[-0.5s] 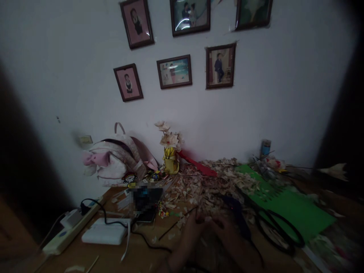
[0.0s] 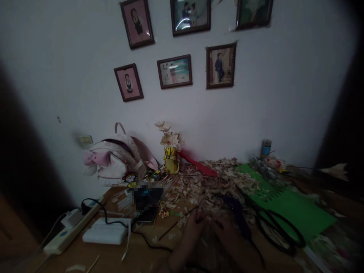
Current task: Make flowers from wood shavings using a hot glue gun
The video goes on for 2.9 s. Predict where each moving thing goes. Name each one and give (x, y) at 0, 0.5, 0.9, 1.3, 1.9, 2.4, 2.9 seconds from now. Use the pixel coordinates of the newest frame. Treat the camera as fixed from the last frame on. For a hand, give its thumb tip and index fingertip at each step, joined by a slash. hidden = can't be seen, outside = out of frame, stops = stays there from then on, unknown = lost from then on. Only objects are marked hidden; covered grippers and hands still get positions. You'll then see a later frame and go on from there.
left hand: (210, 219)/(202, 220) (211, 221)/(200, 219) (210, 219)/(202, 219) (210, 219)/(202, 219) (210, 224)/(203, 222) (212, 225)/(202, 222) (207, 227)/(203, 223)

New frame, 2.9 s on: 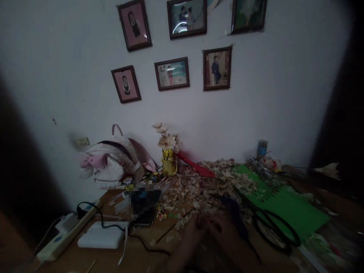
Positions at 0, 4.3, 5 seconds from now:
left hand: (205, 228)/(201, 224) (206, 219)/(201, 217) (207, 223)/(202, 222)

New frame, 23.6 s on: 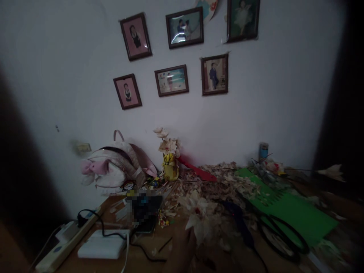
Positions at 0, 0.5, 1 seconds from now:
wood shaving flower on a stem: (200, 215) (191, 204) (190, 200)
left hand: (197, 229)/(198, 230) (194, 215)/(196, 218) (188, 204)/(194, 214)
right hand: (197, 262)/(194, 249) (197, 265)/(197, 264) (199, 262)/(195, 252)

